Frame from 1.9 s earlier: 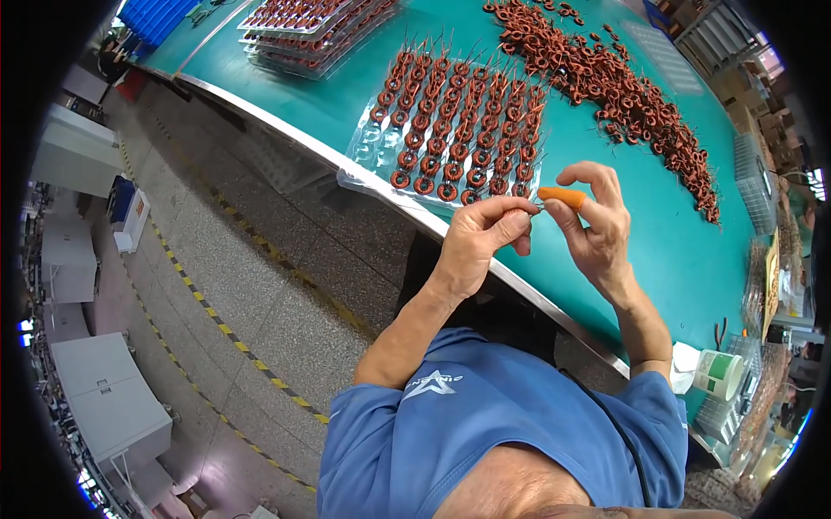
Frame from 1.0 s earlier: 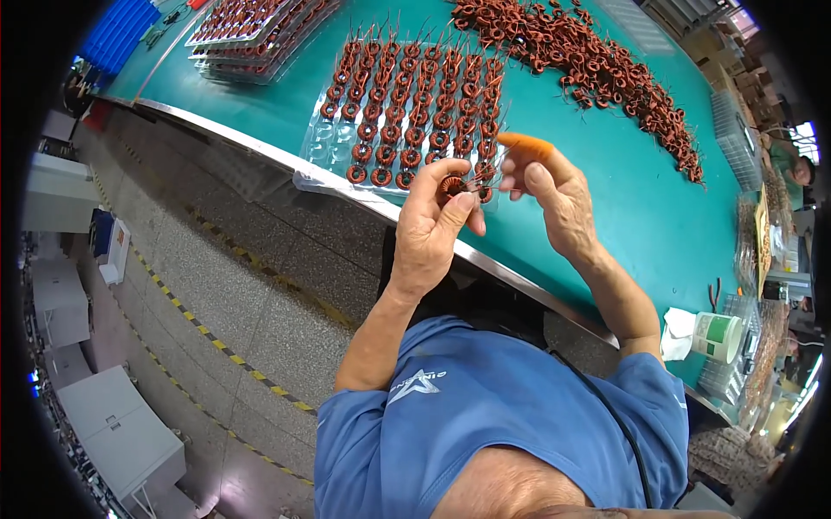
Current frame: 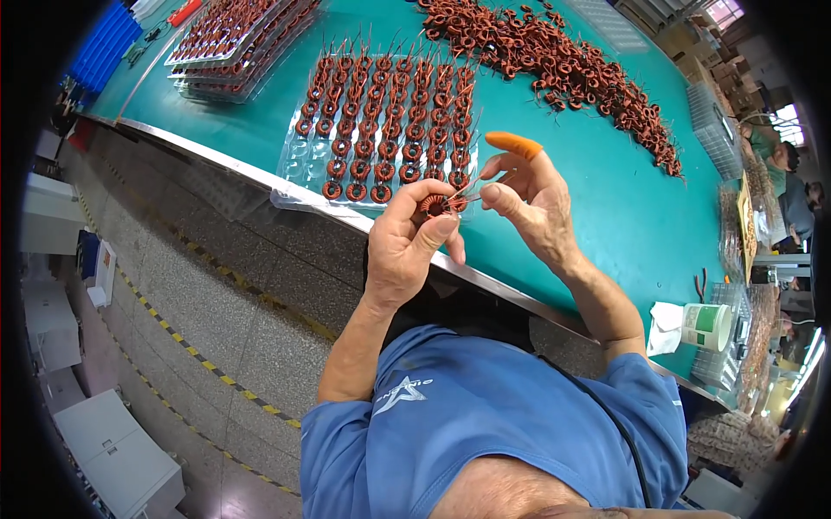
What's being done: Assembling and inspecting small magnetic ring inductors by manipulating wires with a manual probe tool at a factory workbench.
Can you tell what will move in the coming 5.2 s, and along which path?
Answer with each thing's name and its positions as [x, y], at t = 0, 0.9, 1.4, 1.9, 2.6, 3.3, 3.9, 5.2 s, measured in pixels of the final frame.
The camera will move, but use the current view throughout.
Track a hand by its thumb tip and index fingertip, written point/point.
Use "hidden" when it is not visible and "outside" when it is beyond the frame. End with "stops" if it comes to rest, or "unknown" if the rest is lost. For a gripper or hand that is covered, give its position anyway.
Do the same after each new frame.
copper-wound ring inductor: [435, 206] [448, 201] [447, 198] [456, 218] [456, 217] [449, 217] [435, 223] [444, 231]
left hand: [449, 217]/[452, 192] [443, 193]/[456, 194] [451, 198]/[453, 184] [465, 237]/[453, 208] [471, 231]/[459, 203] [467, 229]/[452, 202] [452, 227]/[447, 193] [451, 233]/[457, 238]
right hand: [490, 173]/[482, 165] [499, 172]/[474, 184] [488, 185]/[473, 201] [476, 211]/[486, 214] [478, 216]/[486, 183] [477, 217]/[491, 198] [498, 216]/[500, 163] [468, 199]/[463, 208]

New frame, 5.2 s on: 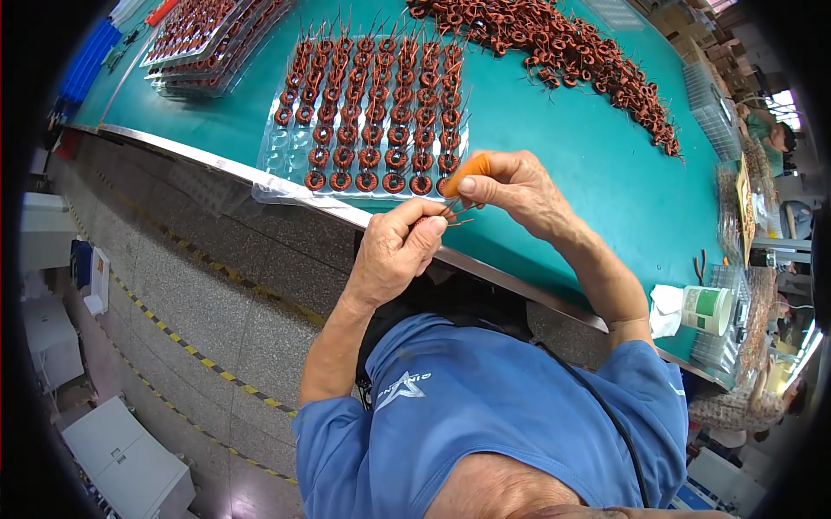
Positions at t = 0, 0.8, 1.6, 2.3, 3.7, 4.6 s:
copper-wound ring inductor: [435, 219] [416, 223] [302, 127] stops
copper-wound ring inductor: hidden hidden hidden hidden [450, 183] [418, 176]
left hand: [443, 221]/[449, 225] [417, 221]/[426, 226] [292, 127]/[289, 122] [252, 156]/[253, 152] [439, 169]/[460, 169] [437, 186]/[432, 150]
right hand: [460, 184]/[454, 194] [466, 156]/[444, 180] [524, 151]/[506, 164] [553, 81]/[552, 73] [482, 165]/[485, 159] [483, 171]/[464, 153]

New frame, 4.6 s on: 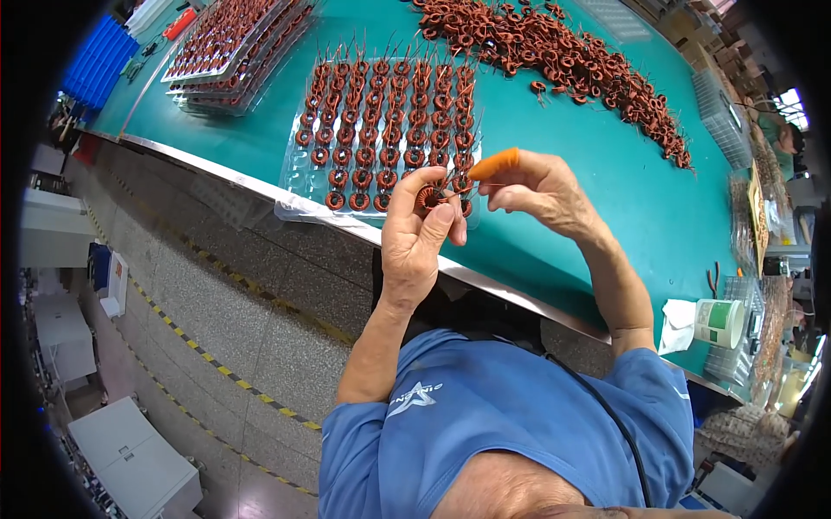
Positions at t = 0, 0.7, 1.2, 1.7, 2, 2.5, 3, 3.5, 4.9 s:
copper-wound ring inductor: [431, 199] [436, 203] [443, 210] [436, 213] [437, 212] [435, 205] [448, 207] [450, 210] [458, 213]
left hand: [448, 208]/[444, 174] [453, 207]/[447, 180] [449, 218]/[460, 193] [449, 214]/[452, 195] [447, 209]/[453, 201] [443, 199]/[445, 190] [455, 215]/[445, 183] [466, 221]/[448, 193] [478, 230]/[450, 197]
right hand: [492, 192]/[475, 175] [487, 160]/[472, 154] [485, 160]/[493, 173] [484, 162]/[464, 159] [481, 174]/[479, 172] [473, 177]/[472, 181] [467, 183]/[470, 193] [471, 190]/[475, 196] [482, 186]/[472, 187]

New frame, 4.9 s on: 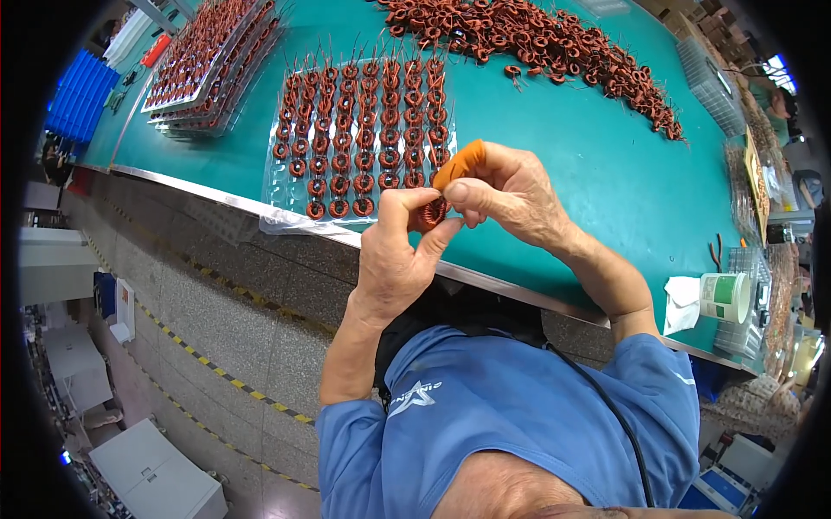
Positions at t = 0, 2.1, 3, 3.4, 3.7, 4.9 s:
copper-wound ring inductor: [431, 211] hidden [276, 173] stops
copper-wound ring inductor: [513, 71] [513, 71] [513, 71] [513, 71] [513, 71] [517, 120]
left hand: [456, 226]/[424, 196] [288, 219]/[290, 211] [271, 156]/[260, 143] outside outside [485, 248]/[492, 229]
right hand: [451, 182]/[444, 183] [500, 99]/[484, 103] [493, 110]/[481, 118] [485, 111]/[475, 120] [487, 105]/[479, 113] [530, 125]/[529, 103]

